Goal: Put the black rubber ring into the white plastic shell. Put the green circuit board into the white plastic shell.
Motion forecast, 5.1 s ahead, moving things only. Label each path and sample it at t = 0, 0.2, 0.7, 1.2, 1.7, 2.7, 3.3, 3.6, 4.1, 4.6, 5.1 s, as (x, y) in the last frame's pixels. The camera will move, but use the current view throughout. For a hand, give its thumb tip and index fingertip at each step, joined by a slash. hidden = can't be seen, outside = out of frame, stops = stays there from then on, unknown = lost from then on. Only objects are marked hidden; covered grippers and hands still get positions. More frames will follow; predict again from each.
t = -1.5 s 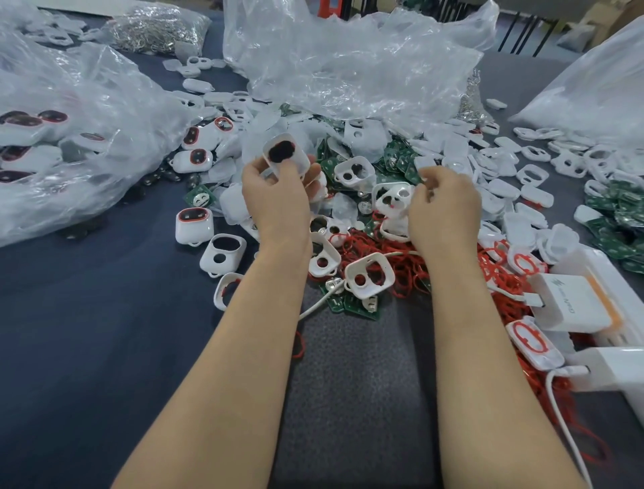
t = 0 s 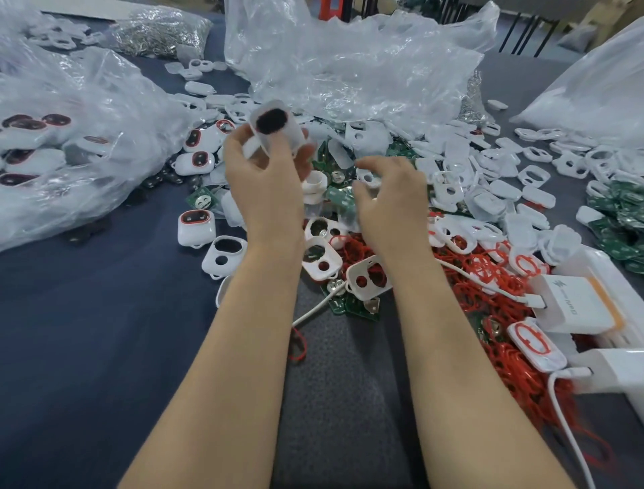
white plastic shell with dark oval window: (277, 126) (212, 121) (250, 134) (337, 171) (337, 174) (347, 177) (366, 195) (364, 190) (348, 178) (281, 160) (330, 174)
thin translucent plastic insert: hidden hidden hidden (386, 163) (367, 165) (375, 174) (363, 186) (364, 188) (348, 176) (280, 158) (330, 173)
green circuit board: hidden hidden hidden (369, 226) (369, 226) (369, 226) (369, 226) (369, 226) (369, 226) (369, 226) (371, 209)
left hand: (279, 128)/(265, 124) (221, 123)/(206, 125) (253, 138)/(241, 136) (335, 175)/(332, 166) (330, 178)/(331, 167) (319, 157)/(346, 172) (374, 181)/(375, 187) (363, 189)/(368, 179) (348, 178)/(350, 164) (281, 154)/(274, 146) (318, 163)/(329, 163)
right hand: (358, 177)/(357, 158) (291, 178)/(298, 158) (312, 161)/(301, 146) (393, 169)/(396, 159) (383, 169)/(373, 156) (395, 161)/(384, 150) (379, 178)/(368, 171) (386, 166)/(380, 165) (390, 156)/(379, 158) (384, 193)/(378, 186) (365, 209)/(370, 188)

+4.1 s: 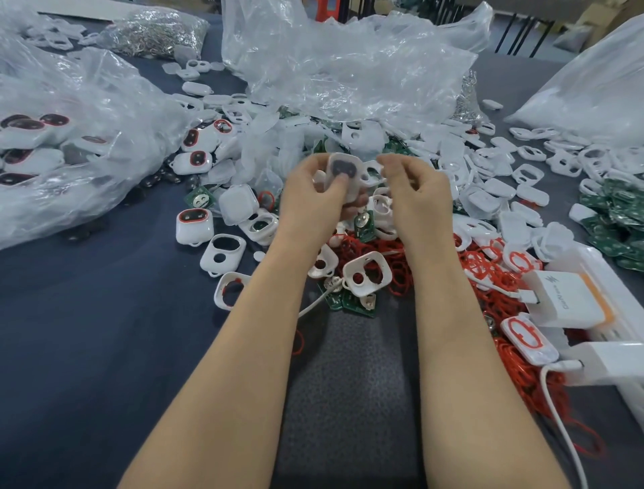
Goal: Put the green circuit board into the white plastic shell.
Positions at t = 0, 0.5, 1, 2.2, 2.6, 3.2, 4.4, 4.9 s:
white plastic shell with dark oval window: (344, 175) (278, 158) (326, 171) (349, 193) (351, 196) (352, 197) (348, 189) (343, 192)
thin translucent plastic insert: (344, 173) (277, 156) (326, 170) hidden hidden hidden hidden hidden
green circuit board: (364, 225) (364, 225) (367, 206) (355, 186) (357, 191) (353, 194) (347, 184) (344, 188)
left hand: (343, 176)/(346, 161) (278, 152)/(271, 145) (314, 161)/(325, 161) (327, 163)/(352, 179) (333, 164)/(357, 183) (332, 163)/(358, 184) (354, 190)/(356, 177) (350, 196)/(350, 181)
right hand: (385, 154)/(375, 156) (379, 191)/(374, 184) (361, 206)/(366, 186) (372, 174)/(363, 167) (372, 173)/(359, 169) (367, 176)/(354, 168) (364, 175)/(358, 166) (361, 184)/(358, 175)

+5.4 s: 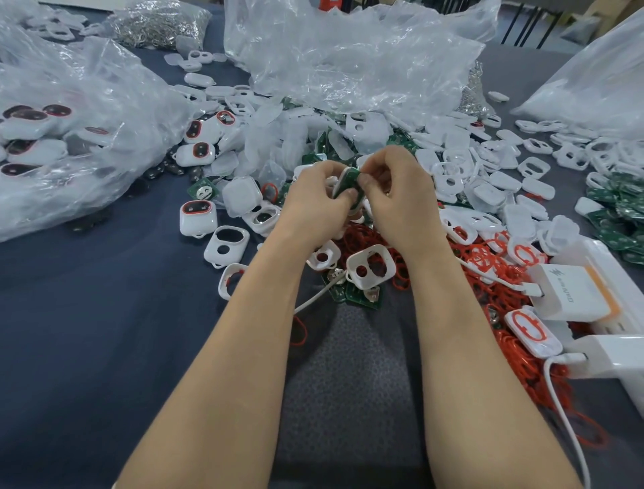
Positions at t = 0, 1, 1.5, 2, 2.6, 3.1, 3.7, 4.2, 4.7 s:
white plastic shell with dark oval window: (347, 188) (352, 179) (353, 182) (353, 176) (341, 172) stops
green circuit board: (348, 184) (352, 176) (352, 179) (353, 175) (341, 170) stops
left hand: (351, 194)/(354, 177) (353, 179)/(357, 165) (355, 184)/(359, 168) (336, 161)/(356, 166) (325, 159)/(344, 163) (338, 170)/(341, 160) (337, 164)/(343, 159) (337, 170)/(338, 159) (324, 165)/(342, 162)
right hand: (364, 176)/(362, 173) (369, 159)/(362, 160) (364, 165)/(357, 171) (373, 164)/(364, 151) (343, 178)/(346, 163) (341, 176)/(344, 164) (384, 169)/(370, 160) (360, 164)/(360, 158) (344, 175)/(342, 166)

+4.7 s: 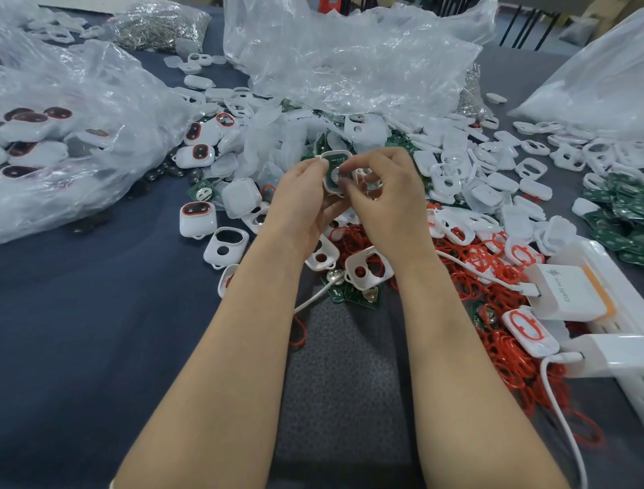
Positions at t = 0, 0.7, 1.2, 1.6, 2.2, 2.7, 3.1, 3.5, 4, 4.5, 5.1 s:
white plastic shell with dark oval window: (336, 171) (344, 168) (355, 173) (359, 173) (363, 176) (357, 174) (355, 177) (354, 177) (353, 174) (353, 174) (349, 170)
green circuit board: (336, 169) (343, 166) (355, 170) (358, 171) (362, 174) (357, 172) (354, 175) (354, 175) (353, 171) stops
left hand: (323, 166)/(341, 164) (345, 171)/(345, 153) (355, 178)/(361, 160) (360, 178)/(367, 157) (364, 183)/(370, 164) (358, 177)/(361, 155) (355, 174)/(361, 161) (351, 175)/(356, 158) stops
right hand: (342, 176)/(341, 167) (368, 165)/(355, 160) (368, 158)/(364, 160) (371, 160)/(367, 159) (372, 167)/(372, 164) (372, 163)/(366, 160) (369, 166)/(364, 158) (369, 168)/(363, 157) (364, 172)/(361, 162) stops

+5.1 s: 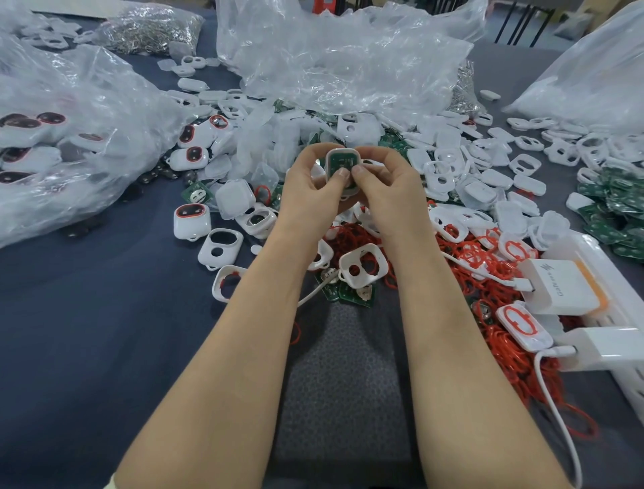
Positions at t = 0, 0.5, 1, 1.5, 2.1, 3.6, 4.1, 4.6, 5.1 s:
white plastic shell with dark oval window: (342, 169) (339, 168) (338, 167) (337, 164) (271, 127) (241, 117) (301, 107) (290, 134) (334, 163)
green circuit board: (342, 166) (339, 166) (338, 165) (337, 162) (270, 124) (240, 115) (300, 105) (289, 133) (334, 161)
left hand: (343, 173)/(347, 154) (342, 172)/(343, 149) (339, 171)/(339, 149) (338, 168)/(337, 146) (276, 132)/(264, 112) (242, 119)/(231, 102) (303, 109)/(292, 92) (291, 134)/(283, 124) (335, 162)/(332, 150)
right hand: (356, 171)/(351, 157) (369, 167)/(362, 155) (371, 165)/(363, 155) (370, 165)/(363, 156) (343, 164)/(337, 159) (280, 164)/(286, 172) (405, 168)/(408, 147) (393, 157)/(388, 140) (371, 160)/(371, 138)

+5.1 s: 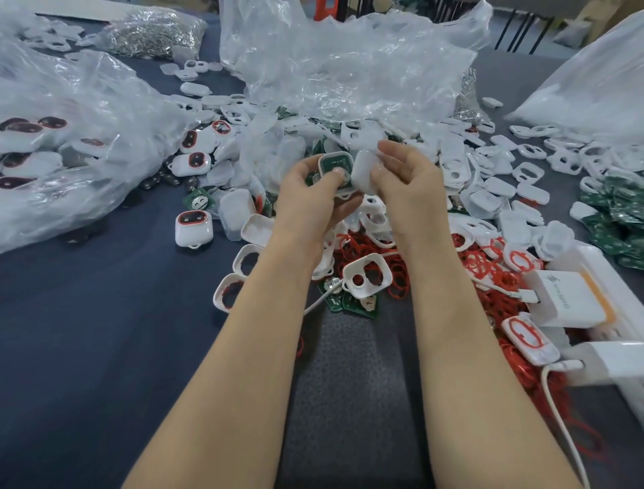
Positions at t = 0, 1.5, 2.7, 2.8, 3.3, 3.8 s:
white plastic shell with dark oval window: (337, 171) (333, 168) (326, 168) stops
green circuit board: (337, 169) hidden (319, 163) hidden hidden hidden
translucent white plastic cover: (366, 171) (333, 160) (336, 161) (333, 162) (327, 162) (325, 162)
left hand: (339, 171)/(335, 158) (323, 174)/(329, 149) (314, 161)/(336, 159) (313, 161)/(337, 159) (312, 165)/(322, 153) (308, 156)/(317, 155)
right hand: (375, 169)/(374, 146) (342, 164)/(350, 159) (331, 172)/(341, 152) (326, 174)/(336, 155) (325, 174)/(331, 157) (320, 174)/(328, 156)

